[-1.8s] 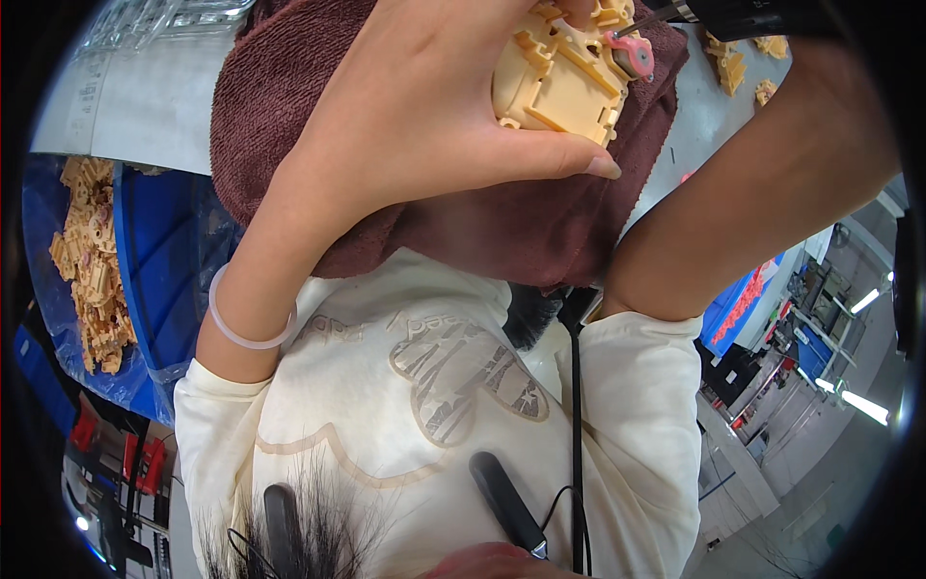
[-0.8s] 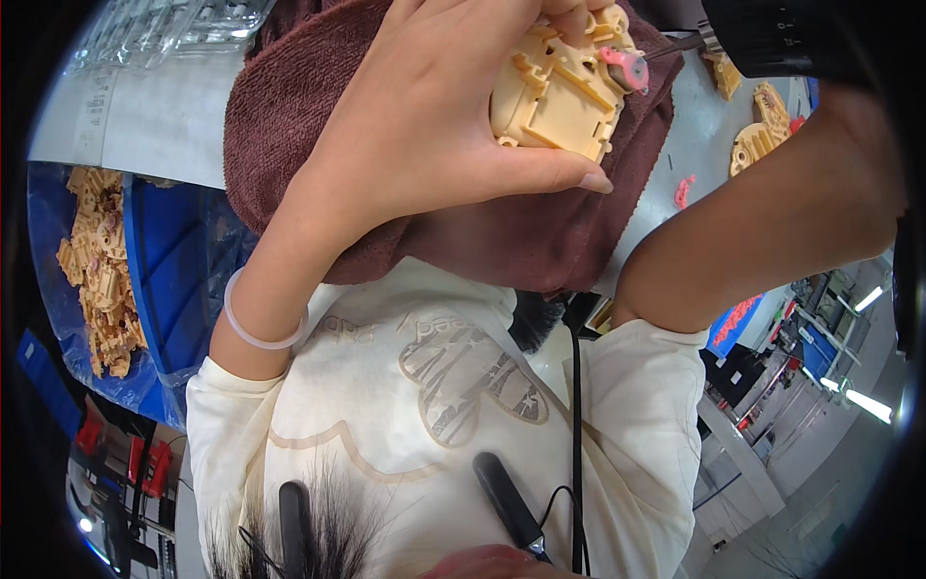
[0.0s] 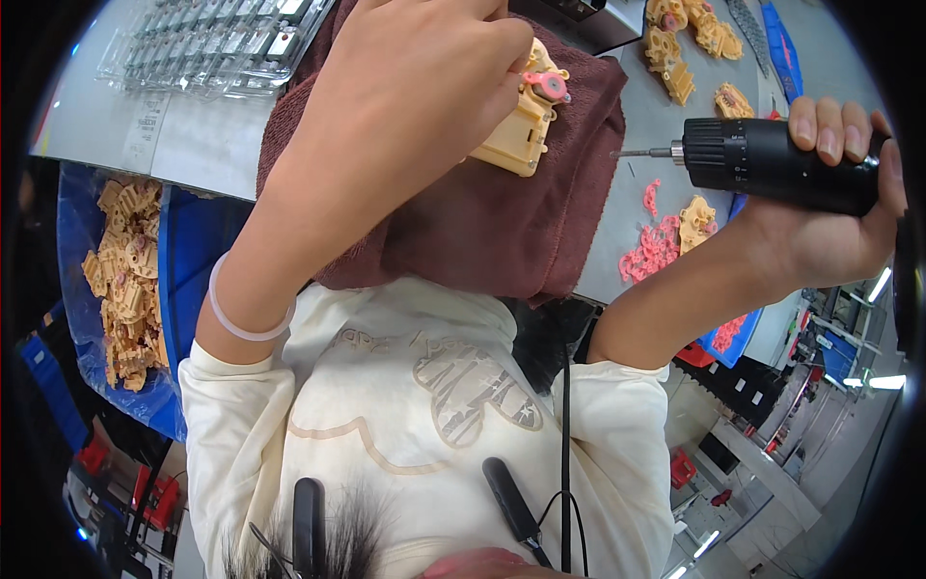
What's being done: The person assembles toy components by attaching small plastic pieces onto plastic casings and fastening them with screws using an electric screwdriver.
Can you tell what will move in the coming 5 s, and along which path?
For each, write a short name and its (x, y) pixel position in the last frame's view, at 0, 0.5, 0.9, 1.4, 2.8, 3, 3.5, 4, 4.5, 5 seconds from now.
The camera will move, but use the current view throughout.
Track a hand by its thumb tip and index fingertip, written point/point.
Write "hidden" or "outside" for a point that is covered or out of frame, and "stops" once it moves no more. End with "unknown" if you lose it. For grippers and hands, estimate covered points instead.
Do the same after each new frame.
black electric screwdriver: (781, 162) (784, 239) (778, 260) (787, 227) (736, 169) (726, 190) (738, 235) (744, 225) (769, 181) (778, 203)
beige plastic casing with pink lever: (518, 113) (528, 117) (498, 105) (498, 105) (498, 105) (505, 102) (528, 109) (520, 125) (520, 125) (522, 115)
left hand: (512, 80)/(495, 60) (488, 77)/(478, 71) (227, 175)/(216, 159) (188, 340)/(169, 356) (399, 174)/(408, 106) (447, 152)/(463, 70) (532, 118)/(573, 56) (531, 105)/(559, 73) stops
right hand: (885, 190)/(869, 139) (871, 261)/(865, 203) (852, 270)/(845, 224) (879, 274)/(844, 208) (855, 278)/(803, 106) (802, 232)/(802, 121) (805, 267)/(842, 224) (763, 193)/(812, 195) (813, 167)/(841, 177) (817, 186)/(831, 184)

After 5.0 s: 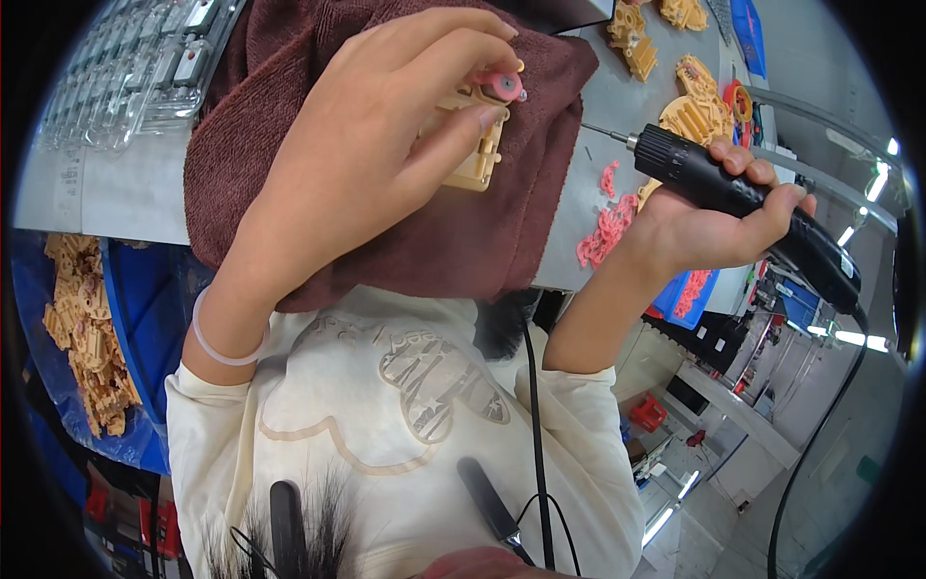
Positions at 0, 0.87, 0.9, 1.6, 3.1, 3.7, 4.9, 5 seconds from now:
black electric screwdriver: (750, 203) (752, 3) outside outside (714, 62) (707, 66) (694, 72) (698, 70)
beige plastic casing with pink lever: (472, 116) (513, 120) (511, 120) (503, 89) (527, 111) stops
left hand: (482, 109)/(513, 70) (491, 120)/(506, 88) (491, 120)/(506, 88) (489, 129)/(510, 93) (504, 110)/(512, 76) (501, 113)/(511, 76) (497, 117)/(511, 82) (499, 121)/(511, 84)

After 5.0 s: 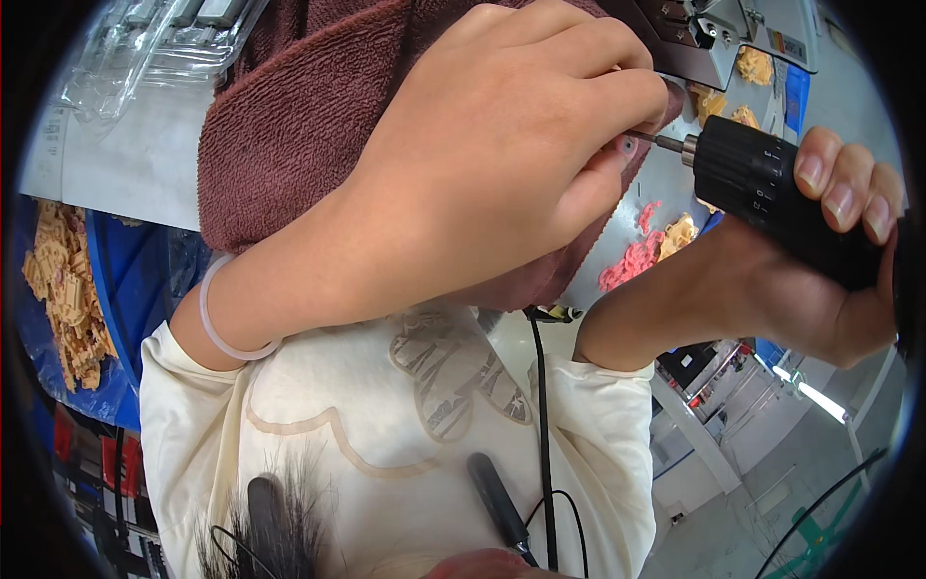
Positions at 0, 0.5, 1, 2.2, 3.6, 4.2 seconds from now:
black electric screwdriver: (799, 200) (796, 174) (817, 288) (744, 336) (707, 387) (705, 370)
beige plastic casing with pink lever: (622, 148) (620, 144) (583, 173) hidden hidden hidden
beige plastic casing with pink lever: (709, 104) (709, 104) (709, 104) (709, 104) (678, 145) (581, 142)
left hand: (601, 164)/(632, 135) (598, 155)/(630, 119) (553, 209)/(657, 131) (129, 270)/(113, 198) (719, 169)/(673, 100) (639, 76)/(659, 51)
right hand: (887, 293)/(873, 254) (882, 255)/(871, 232) unknown

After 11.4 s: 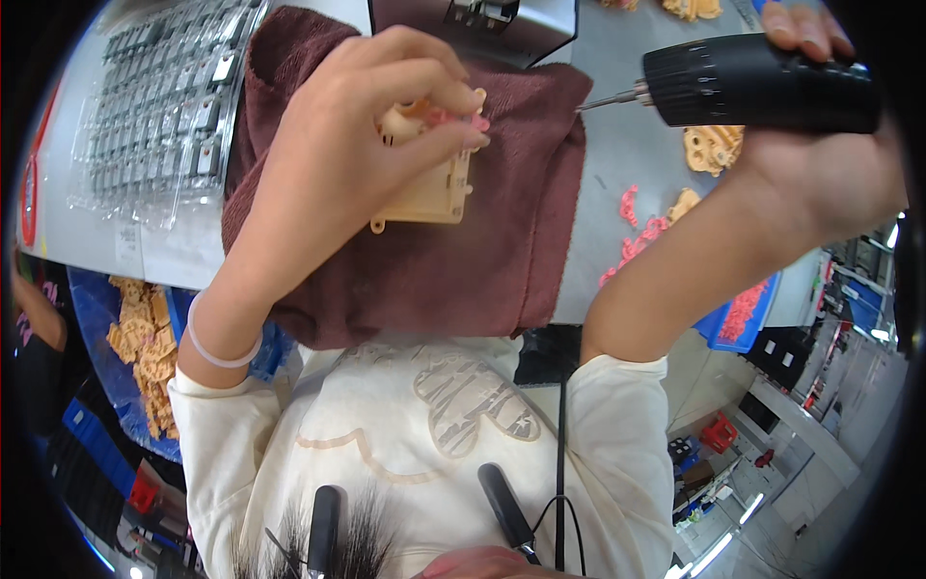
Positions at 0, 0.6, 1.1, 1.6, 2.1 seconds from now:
black electric screwdriver: (767, 87) (821, 111) outside outside outside
beige plastic casing with pink lever: (427, 162) (452, 163) (459, 154) (466, 150) (457, 150)
left hand: (455, 137)/(447, 107) (470, 140)/(460, 121) (477, 147)/(465, 125) (477, 150)/(467, 126) (472, 145)/(470, 118)

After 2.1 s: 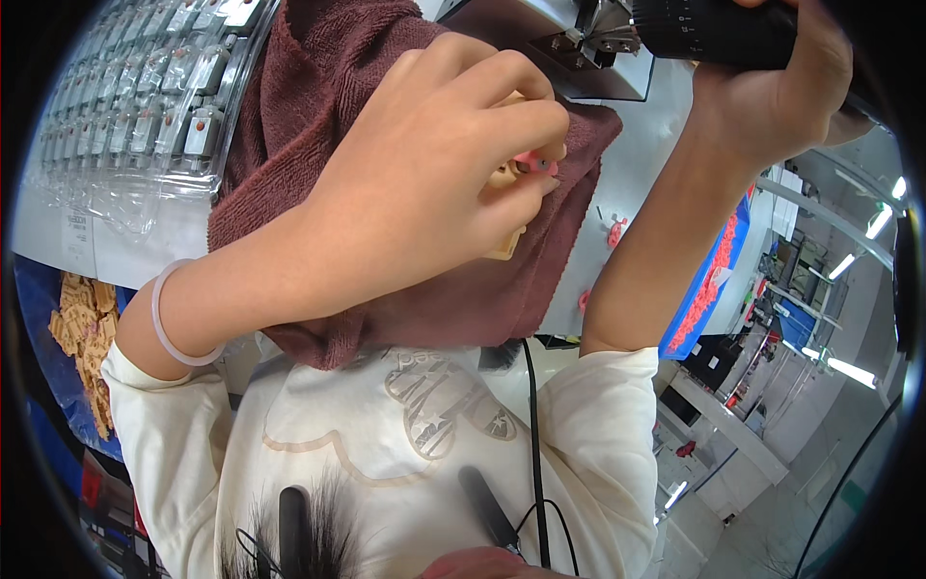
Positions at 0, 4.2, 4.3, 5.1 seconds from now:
black electric screwdriver: (738, 32) hidden (781, 150) (770, 68)
beige plastic casing with pink lever: (509, 177) hidden (505, 174) (526, 147)

